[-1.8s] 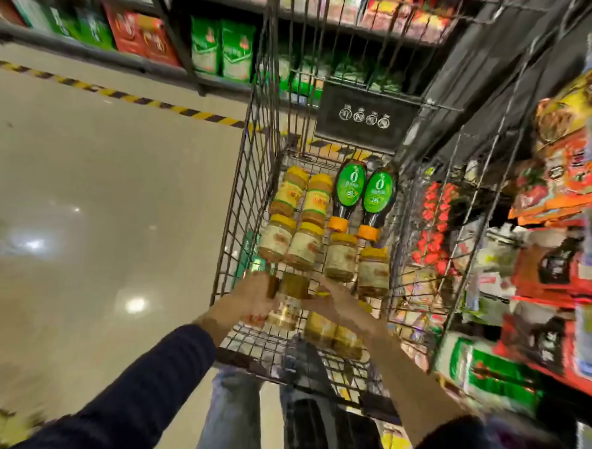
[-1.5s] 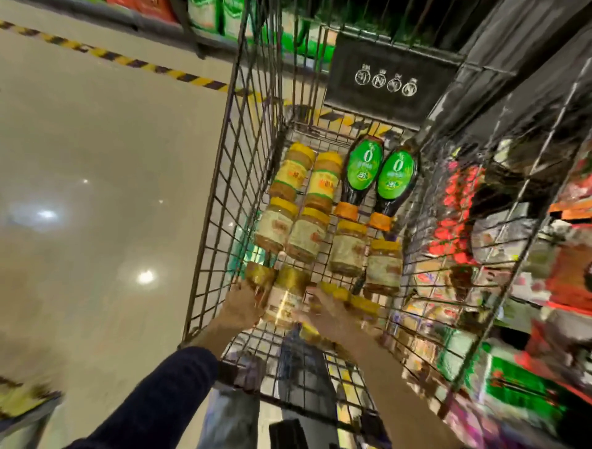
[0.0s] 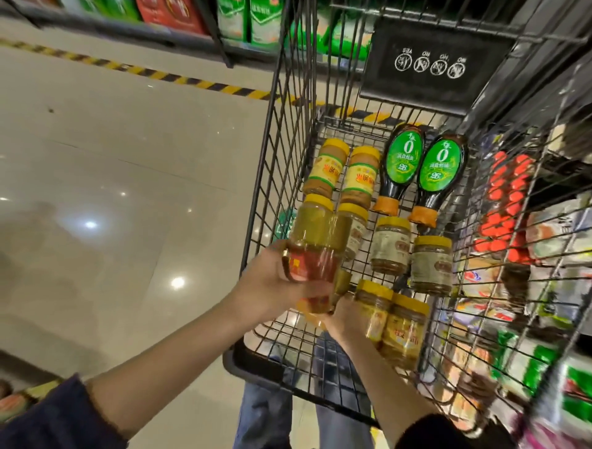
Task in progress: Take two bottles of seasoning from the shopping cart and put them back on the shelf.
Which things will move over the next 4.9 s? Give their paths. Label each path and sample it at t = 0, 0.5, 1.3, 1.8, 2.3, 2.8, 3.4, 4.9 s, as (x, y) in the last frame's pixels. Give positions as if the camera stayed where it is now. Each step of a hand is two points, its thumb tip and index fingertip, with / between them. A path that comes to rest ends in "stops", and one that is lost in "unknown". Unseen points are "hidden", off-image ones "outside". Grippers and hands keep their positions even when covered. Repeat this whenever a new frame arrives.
gold-lidded jar with red label: (314, 261) (281, 243) (325, 224) hidden hidden hidden hidden hidden
gold-lidded jar with white label: (337, 287) (323, 288) (501, 277) hidden hidden hidden hidden hidden
left hand: (338, 291)/(328, 256) (298, 282)/(290, 231) (353, 329)/(334, 166) unknown
right hand: (312, 306)/(332, 308) (295, 306)/(320, 300) (432, 309)/(480, 256) unknown

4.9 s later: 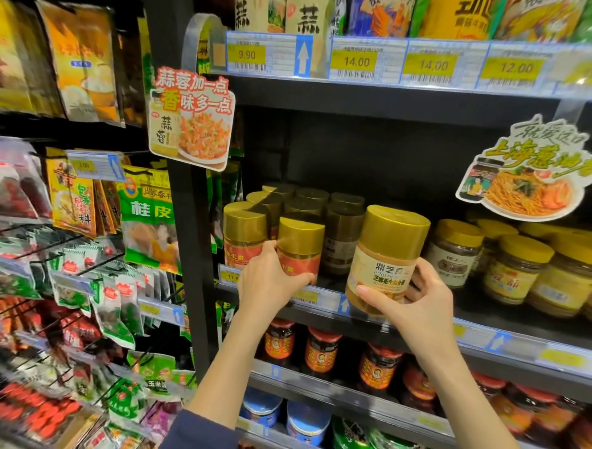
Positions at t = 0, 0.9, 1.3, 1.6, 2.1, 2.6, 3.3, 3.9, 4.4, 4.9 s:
gold-lidded jar with red label: (299, 254) (287, 252) (285, 252) (285, 252) (285, 252) (285, 252) (285, 252) hidden hidden hidden
gold-lidded jar with white label: (386, 262) (346, 249) (334, 249) (332, 255) (327, 256) (325, 262) (316, 301) hidden hidden hidden
left hand: (316, 273)/(279, 241) (304, 267)/(264, 237) (271, 311)/(258, 273) (269, 315)/(258, 274) (268, 320)/(258, 275) (263, 332)/(256, 277) outside outside outside outside
right hand: (356, 295)/(382, 252) (326, 269)/(368, 233) (317, 266)/(358, 238) (314, 279)/(354, 250) (303, 281)/(346, 253) (325, 282)/(365, 250) outside outside outside outside

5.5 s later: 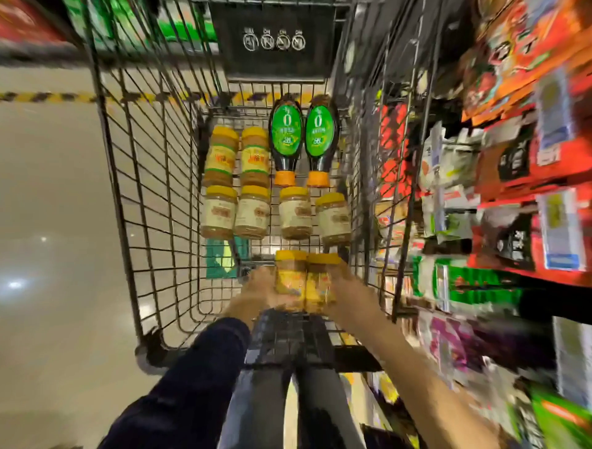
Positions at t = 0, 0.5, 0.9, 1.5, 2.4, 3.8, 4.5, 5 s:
yellow-lidded jar with yellow label: (290, 278) (288, 279) (268, 265) (243, 255) (315, 218) hidden hidden hidden
yellow-lidded jar with yellow label: (323, 280) (321, 282) (322, 284) (319, 283) (510, 279) hidden hidden hidden
left hand: (293, 297)/(278, 284) (303, 301)/(295, 283) (281, 286)/(278, 266) (257, 273)/(249, 250) (332, 317)/(296, 215) unknown
right hand: (324, 300)/(324, 265) (311, 297)/(324, 262) (306, 306)/(321, 285) (302, 297)/(324, 283) (457, 448)/(468, 268) unknown

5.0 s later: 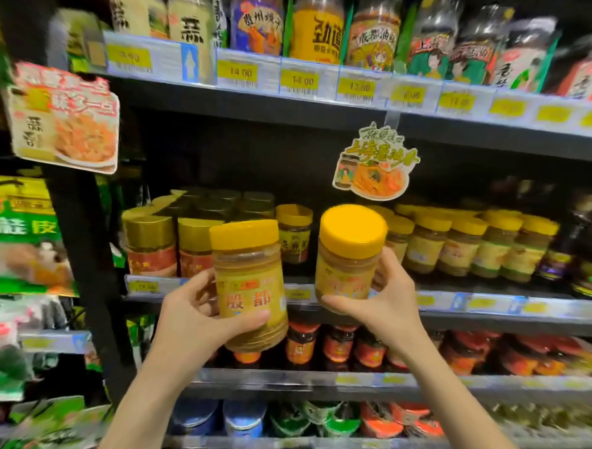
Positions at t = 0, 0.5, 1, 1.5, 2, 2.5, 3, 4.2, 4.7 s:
yellow-lidded jar with yellow label: (249, 284) (227, 273) (237, 266) (247, 272) (289, 264) (360, 262) (370, 241) (346, 248) (353, 253)
yellow-lidded jar with yellow label: (348, 260) (314, 234) (306, 248) stops
left hand: (269, 335)/(241, 267) (249, 318)/(223, 261) (254, 306)/(233, 257) (264, 315)/(243, 266) (305, 309)/(279, 258) (372, 301)/(343, 256) (367, 293)/(339, 238) (280, 324)/(265, 271) (289, 331)/(270, 272)
right hand: (323, 300)/(351, 244) (296, 265)/(320, 228) (289, 277)/(309, 249) (286, 283)/(310, 241) (328, 247)/(330, 218) (346, 261)/(343, 225) (363, 240)/(356, 203) (345, 258)/(345, 218) (352, 261)/(351, 237)

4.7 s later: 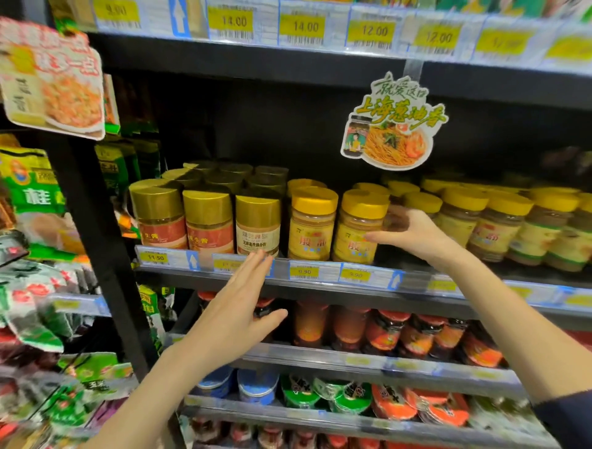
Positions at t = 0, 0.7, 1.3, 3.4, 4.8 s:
left hand: (289, 306)/(273, 245) outside/(203, 437) unknown
right hand: (360, 237)/(365, 213) outside/(343, 404) outside outside outside

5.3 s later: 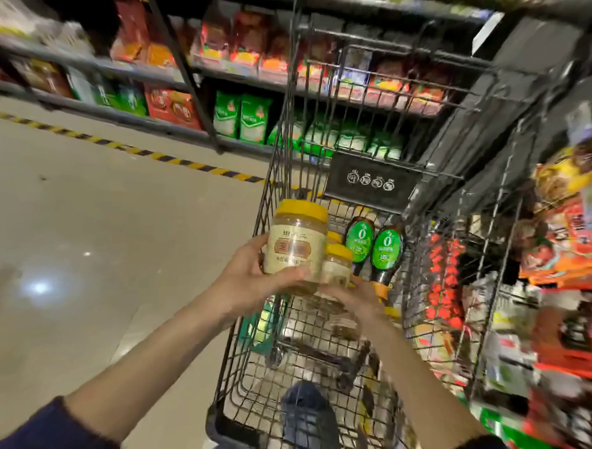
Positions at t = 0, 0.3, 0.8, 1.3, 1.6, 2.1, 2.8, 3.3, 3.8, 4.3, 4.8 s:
yellow-lidded sesame paste jar with cream label: (296, 245) (303, 217) hidden hidden hidden hidden hidden hidden hidden hidden hidden
yellow-lidded sesame paste jar with cream label: (334, 275) (393, 249) hidden hidden hidden hidden hidden hidden hidden hidden hidden
left hand: (310, 277)/(301, 243) (317, 266)/(303, 206) unknown
right hand: (318, 288)/(329, 281) (376, 278)/(388, 258) unknown

